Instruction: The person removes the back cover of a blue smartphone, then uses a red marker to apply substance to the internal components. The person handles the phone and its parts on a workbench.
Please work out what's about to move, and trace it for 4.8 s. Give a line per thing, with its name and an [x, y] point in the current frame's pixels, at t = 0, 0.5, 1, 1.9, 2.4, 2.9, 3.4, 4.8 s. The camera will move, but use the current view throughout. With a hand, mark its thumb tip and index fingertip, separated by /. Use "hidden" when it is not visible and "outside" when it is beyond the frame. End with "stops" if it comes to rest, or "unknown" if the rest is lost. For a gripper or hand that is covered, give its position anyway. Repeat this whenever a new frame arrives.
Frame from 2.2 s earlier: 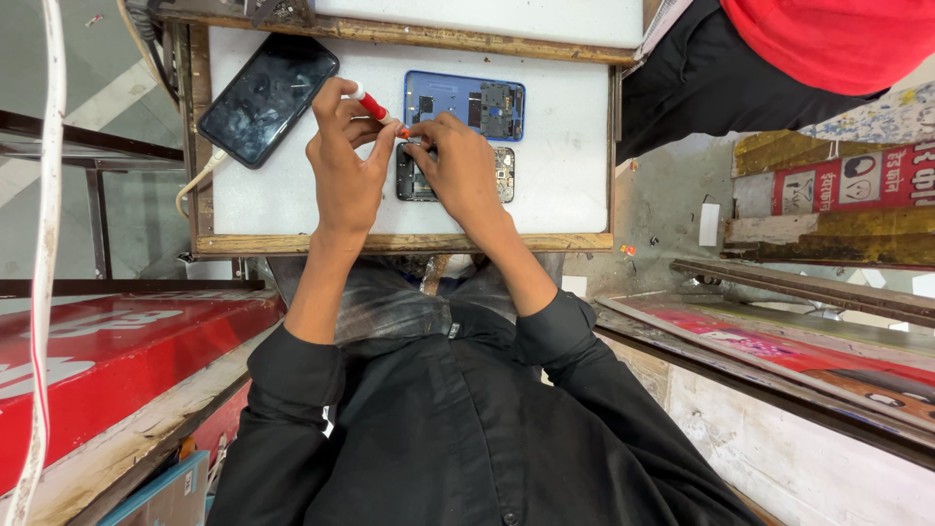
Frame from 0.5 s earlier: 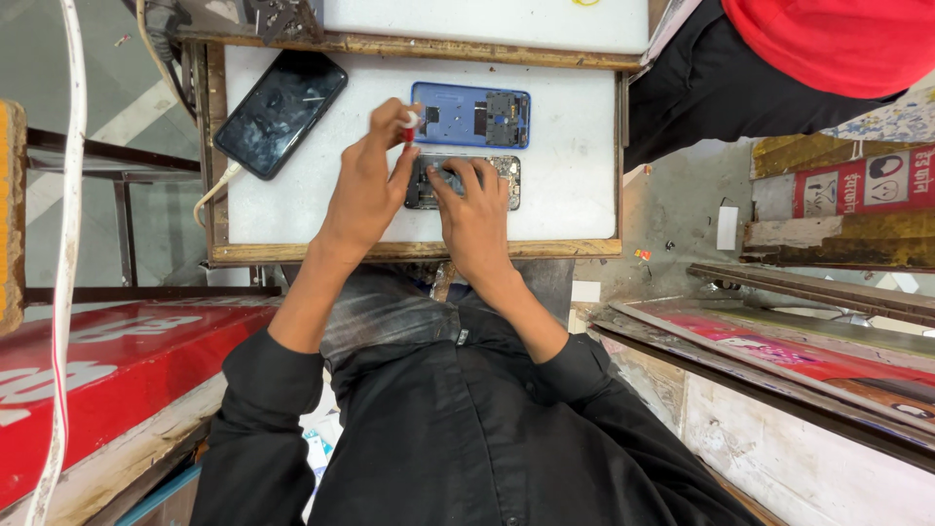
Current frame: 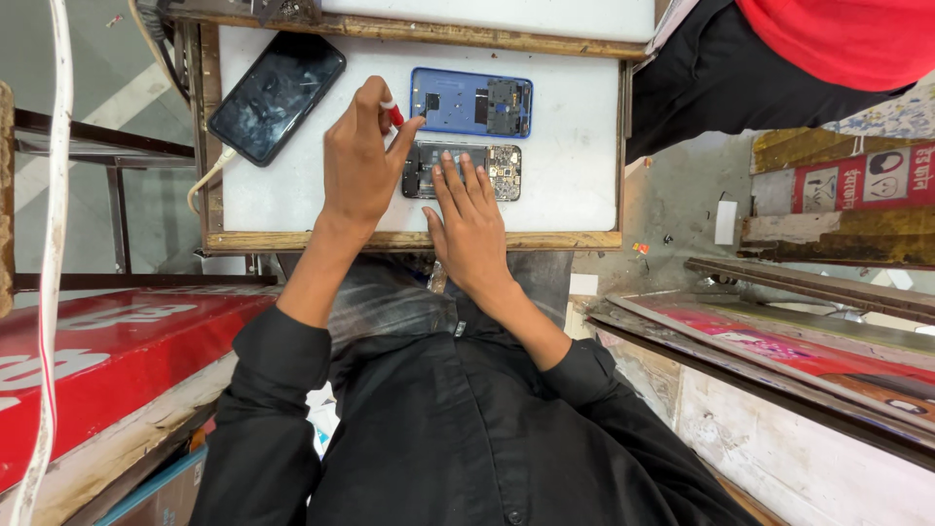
red screwdriver with white cap: [397, 120] [395, 113] [406, 115] [400, 112] [408, 120] [381, 116] [355, 109] [381, 140]
left hand: [419, 124]/[392, 86] [414, 120]/[386, 84] [417, 121]/[396, 78] [421, 115]/[394, 77] [416, 124]/[396, 92] [398, 114]/[363, 91] [380, 107]/[325, 87] [392, 143]/[365, 120]
right hand: [429, 211]/[436, 168] [430, 208]/[437, 166] [429, 207]/[438, 163] [435, 193]/[440, 163] [422, 164]/[422, 139] [417, 158]/[416, 137] [408, 153]/[412, 136] [439, 202]/[441, 180]

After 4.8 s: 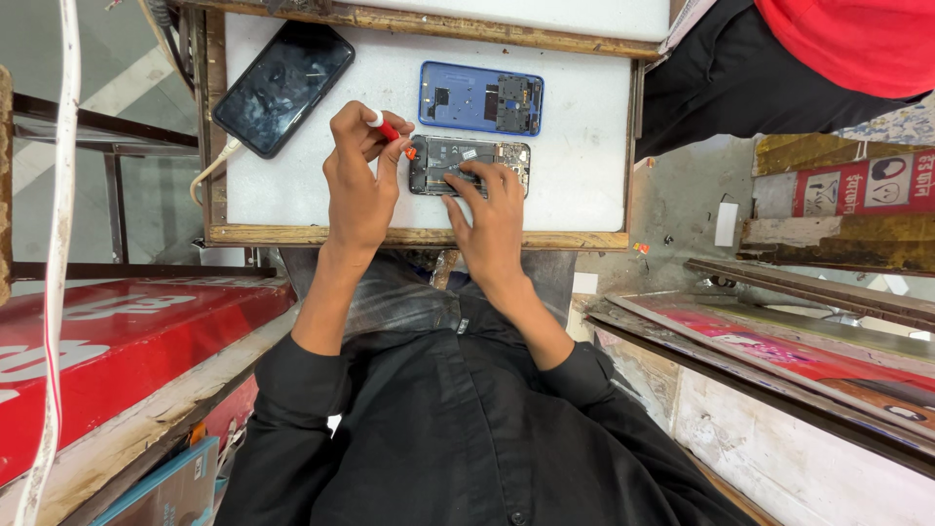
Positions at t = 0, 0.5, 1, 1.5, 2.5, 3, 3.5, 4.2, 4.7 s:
red screwdriver with white cap: [392, 134] [422, 141] [416, 134] [416, 137] [417, 139] [400, 131] [415, 126] [398, 130] [397, 130]
left hand: [402, 137]/[376, 113] [418, 149]/[420, 115] [428, 141]/[412, 104] [429, 141]/[403, 109] [425, 142]/[409, 106] [427, 137]/[388, 103] [426, 137]/[404, 99] [419, 139]/[391, 100] [414, 143]/[384, 101]
right hand: [447, 198]/[450, 176] [454, 213]/[449, 186] [454, 218]/[449, 186] [454, 216]/[449, 182] [455, 210]/[448, 183] [453, 211]/[445, 184] [445, 187]/[441, 171] [427, 169]/[425, 150] [423, 169]/[424, 145]

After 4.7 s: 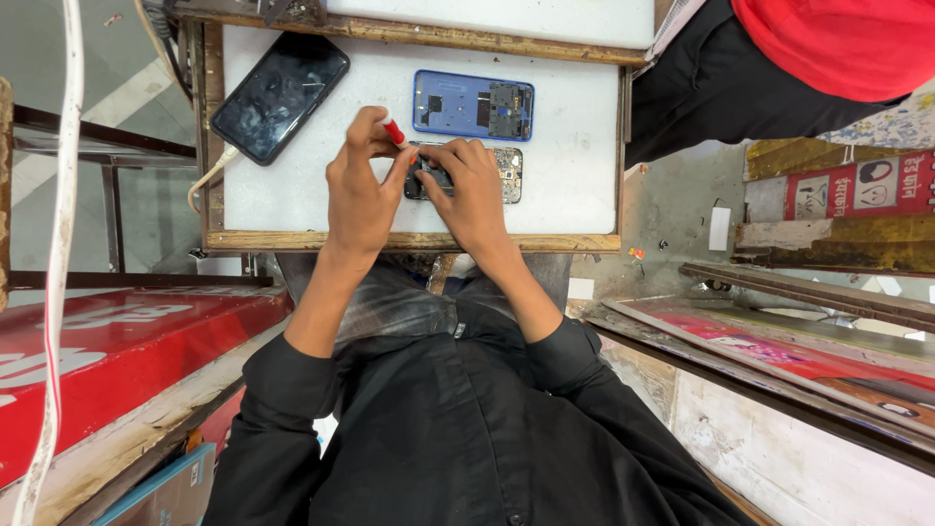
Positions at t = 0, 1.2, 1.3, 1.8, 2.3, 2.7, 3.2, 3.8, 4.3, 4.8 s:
red screwdriver with white cap: [396, 136] [399, 145] [406, 148] [424, 166] [422, 159] [429, 165] [425, 158] [431, 154] [423, 146] [419, 144]
left hand: [413, 149]/[383, 108] [415, 160]/[386, 121] [418, 162]/[393, 123] [426, 169]/[418, 139] [433, 168]/[417, 134] [429, 162]/[415, 130] [440, 160]/[413, 128] [439, 152]/[422, 121] [438, 152]/[411, 119] [437, 156]/[409, 120]
right hand: [421, 175]/[422, 151] [430, 172]/[426, 153] [430, 173]/[426, 154] [432, 175]/[433, 158] [439, 174]/[435, 154] [444, 179]/[443, 164] [448, 188]/[442, 172] stops

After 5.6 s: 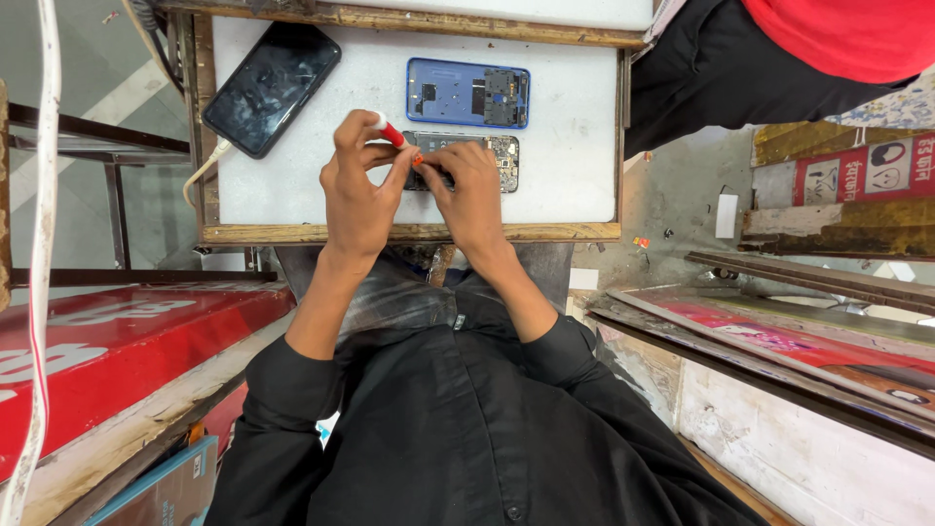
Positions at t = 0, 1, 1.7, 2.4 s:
red screwdriver with white cap: [396, 139] [385, 131] [375, 132] [371, 163]
left hand: [412, 150]/[371, 115] [397, 142]/[364, 107] [395, 143]/[350, 113] [386, 173]/[348, 141]
right hand: [421, 169]/[425, 159] [460, 139]/[450, 118] [424, 149]/[425, 141] [463, 118]/[453, 93]

